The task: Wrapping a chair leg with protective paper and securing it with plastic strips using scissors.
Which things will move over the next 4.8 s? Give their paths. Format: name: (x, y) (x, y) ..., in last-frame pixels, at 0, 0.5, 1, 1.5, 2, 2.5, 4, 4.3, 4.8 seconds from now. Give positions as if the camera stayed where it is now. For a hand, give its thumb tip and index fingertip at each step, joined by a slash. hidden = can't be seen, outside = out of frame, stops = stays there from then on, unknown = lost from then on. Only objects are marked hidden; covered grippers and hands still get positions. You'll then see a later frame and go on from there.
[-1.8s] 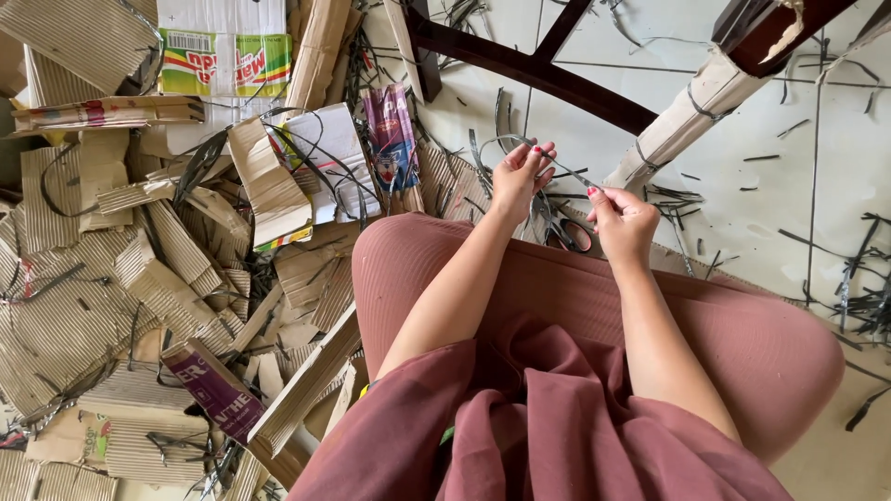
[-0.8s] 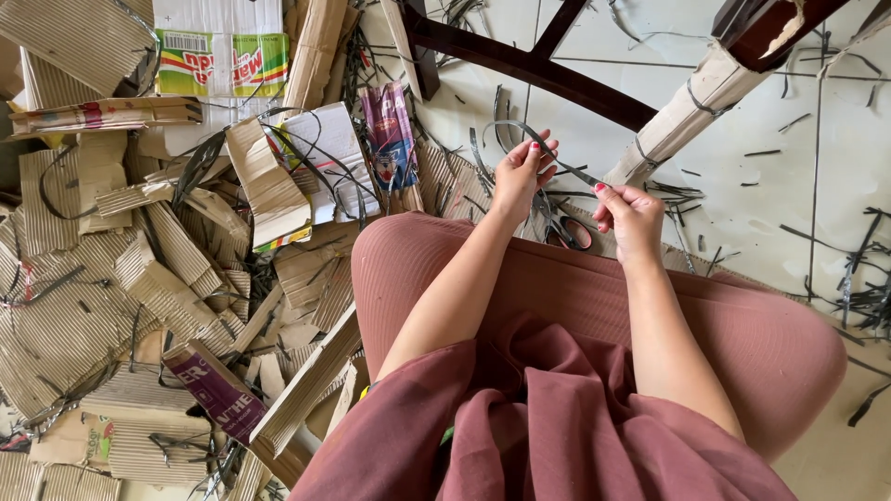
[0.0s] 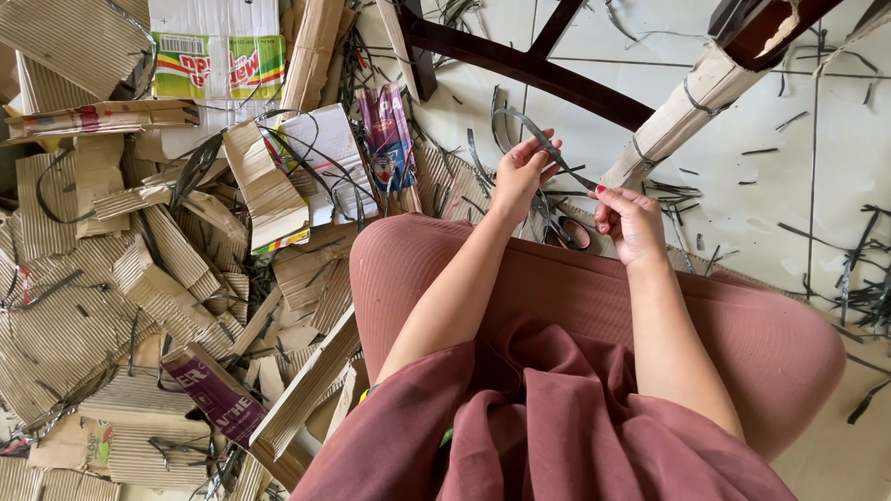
black plastic strip: (548, 147) (560, 145) (587, 165) (602, 153) (607, 152) (599, 152) stops
left hand: (548, 151)/(551, 130) (558, 152)/(562, 130) (585, 186)/(587, 162) (586, 190)/(602, 165) (590, 184)/(599, 170) (598, 177)/(600, 176) (596, 169)/(602, 170) (607, 175)/(610, 165) (606, 178)/(607, 176)
right hand: (597, 186)/(595, 193) (603, 192)/(598, 205) (593, 186)/(598, 168) (593, 185)/(590, 179) (597, 186)/(598, 185) (594, 188)/(602, 187) (593, 190)/(608, 189) (596, 188)/(608, 180) (594, 197)/(611, 193)

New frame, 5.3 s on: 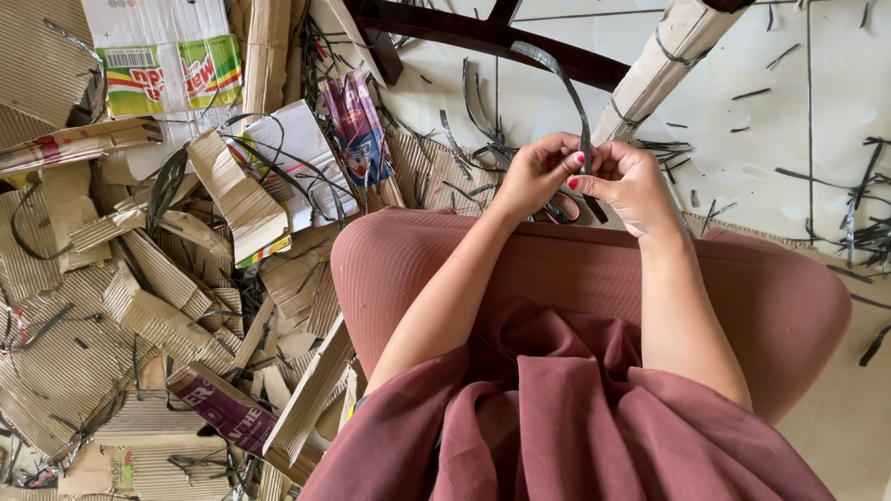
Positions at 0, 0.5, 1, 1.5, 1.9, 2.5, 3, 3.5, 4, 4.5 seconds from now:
black plastic strip: (583, 128) (586, 130) (572, 136) (578, 126) (580, 125) (576, 136) (583, 115) (591, 121) (566, 119) (550, 129)
left hand: (587, 155)/(593, 153) (584, 150)/(591, 149) (592, 162)/(586, 169) (581, 145)/(580, 148) (580, 144)/(582, 141) (590, 163)/(587, 147) (578, 147)/(590, 146) (591, 159)/(589, 143) (576, 143)/(582, 140) (550, 126)/(556, 127)
right hand: (565, 179)/(589, 169) (567, 172)/(588, 169) (571, 176)/(585, 169) (590, 147)/(595, 142) (591, 149)/(591, 144) (582, 152)/(587, 152) (587, 149)/(590, 142) (586, 149)/(588, 142) (578, 163)/(581, 151) (575, 169)/(573, 160)

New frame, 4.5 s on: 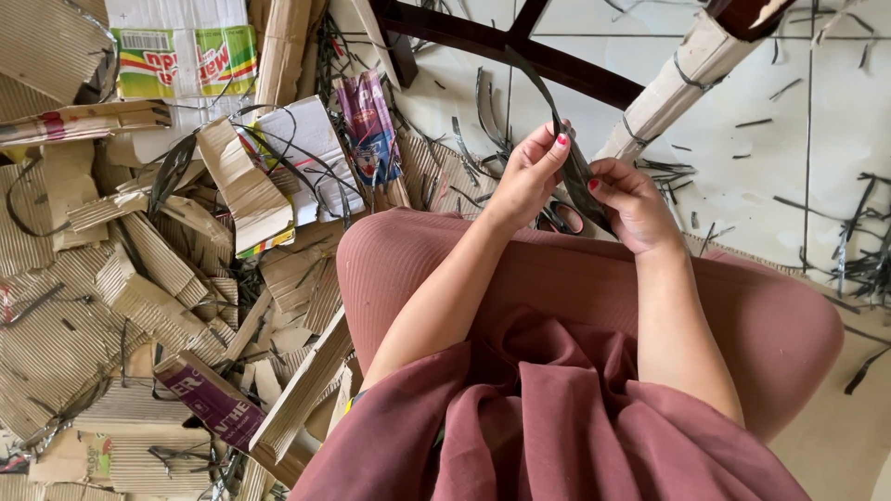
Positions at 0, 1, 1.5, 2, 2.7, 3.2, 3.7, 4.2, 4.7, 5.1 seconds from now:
black plastic strip: (565, 142) (572, 164) (566, 164) (568, 164) (578, 186) (585, 214) (573, 209) (582, 217) (577, 215) (595, 217)
left hand: (567, 138)/(572, 140) (551, 124)/(555, 117) (528, 123)/(540, 131) (571, 154)/(576, 167) (566, 189)/(569, 183) (573, 210)/(566, 219) (577, 212)/(569, 209) (567, 208)/(570, 213) (573, 214)/(575, 208) (597, 207)/(589, 186)
right hand: (586, 182)/(585, 174) (595, 190)/(595, 181) (590, 189)/(587, 178) (560, 169)/(581, 159) (573, 178)/(586, 188) (595, 207)/(582, 225) (601, 204)/(592, 207) (606, 226)/(587, 216) (594, 201)/(600, 212) (597, 189)/(605, 194)

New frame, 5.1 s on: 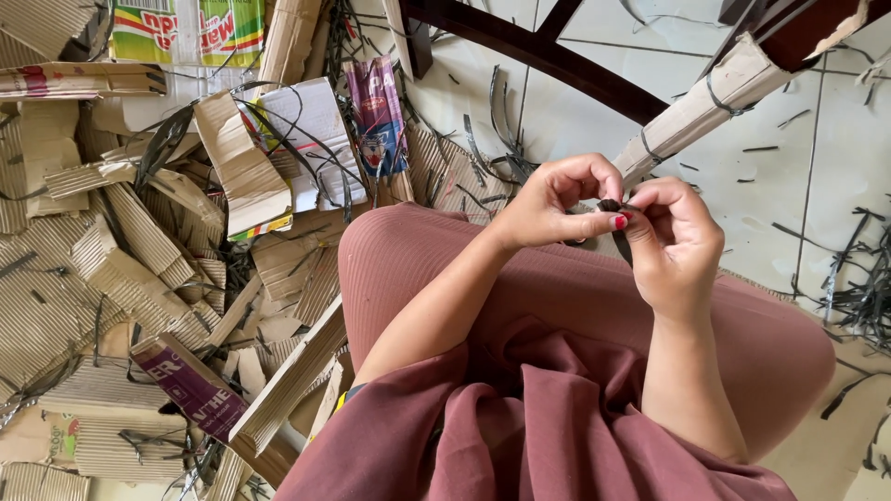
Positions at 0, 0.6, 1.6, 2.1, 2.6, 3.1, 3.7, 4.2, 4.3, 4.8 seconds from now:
black plastic strip: (618, 231) (616, 228) (647, 185) (653, 181) (624, 187) (638, 246) (632, 263) (635, 248) stops
left hand: (622, 221)/(615, 199) (623, 212)/(623, 188) (625, 226)/(611, 224) (630, 238)/(644, 229) (639, 241)/(642, 231) (637, 238)/(642, 230) (631, 221)/(645, 222) (631, 207)/(643, 207) (629, 206)/(643, 205) (637, 211)/(648, 209)
right hand: (624, 203)/(630, 208) (633, 190)/(650, 203) (669, 204)/(682, 225) (655, 247)/(676, 246) (648, 243)/(664, 240) (646, 238)/(673, 258) (659, 235)/(682, 228) (658, 230)/(691, 229) (659, 228)/(683, 215) (664, 216)/(672, 213)

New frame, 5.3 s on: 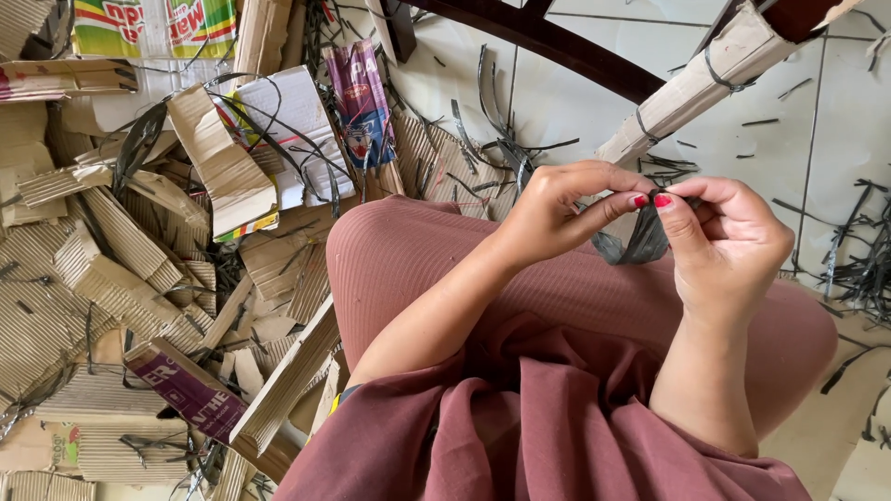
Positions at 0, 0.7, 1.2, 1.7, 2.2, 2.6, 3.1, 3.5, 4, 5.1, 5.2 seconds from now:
black plastic strip: (642, 239) (640, 241) (634, 234) (632, 224) (615, 194) (593, 160) (551, 137) (477, 88) (627, 131) (612, 163) (605, 160)
left hand: (639, 204)/(651, 190) (631, 207)/(649, 192) (628, 198)/(633, 206) (623, 188)/(632, 196) (595, 148)/(615, 158) (519, 118)/(523, 114) (436, 82)/(435, 83) (355, 84)/(360, 94) (618, 149)/(616, 137) (573, 115)/(579, 116) (560, 106)/(567, 106)
right hand: (665, 191)/(676, 190) (650, 198)/(671, 202) (638, 212)/(667, 207) (651, 220)/(671, 206) (650, 204)/(656, 208) (720, 156)/(711, 161) (769, 134)/(772, 141) (709, 192)/(719, 204) (628, 173)/(637, 154) (714, 140)/(711, 143) (701, 139)/(693, 150)

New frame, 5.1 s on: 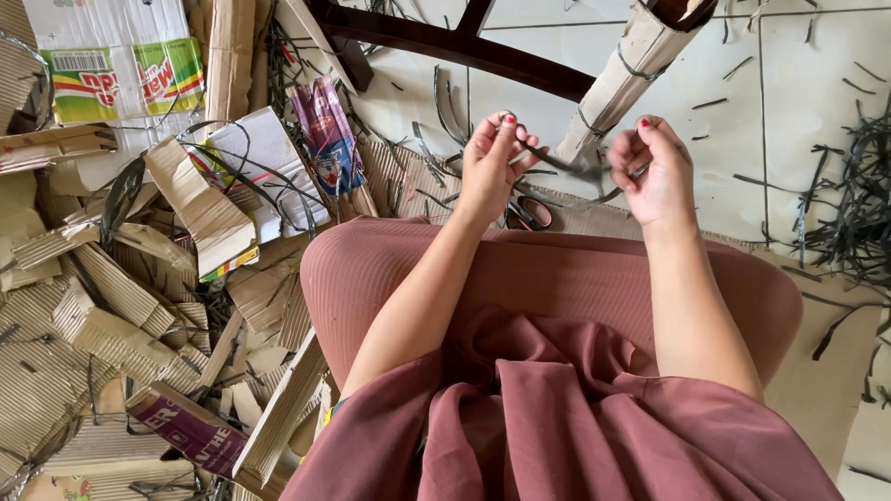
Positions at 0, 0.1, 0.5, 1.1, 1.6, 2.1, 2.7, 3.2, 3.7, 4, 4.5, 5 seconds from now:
black plastic strip: (553, 159) (546, 157) (595, 164) (492, 119) (526, 194) (550, 153) (562, 153) (557, 179) (543, 147) (540, 143) (533, 133) (488, 113)
left hand: (509, 119)/(515, 119) (495, 112)/(502, 111) (524, 134)/(527, 139) (449, 103)/(453, 115) (537, 164)/(535, 162) (548, 159)/(550, 157) (556, 160)/(561, 156) (553, 161)/(557, 158) (514, 130)/(522, 132) (487, 120)/(497, 120) (463, 117)/(476, 116) (423, 114)/(432, 107)
right hand: (642, 124)/(639, 128) (631, 126)/(625, 137) (709, 121)/(711, 140) (603, 187)/(608, 192) (552, 230)/(552, 194) (557, 174)/(562, 164) (569, 166)/(571, 161) (572, 164)/(572, 162) (576, 165)/(584, 155) (596, 174)/(593, 173) (641, 137)/(645, 145) (606, 187)/(606, 194)

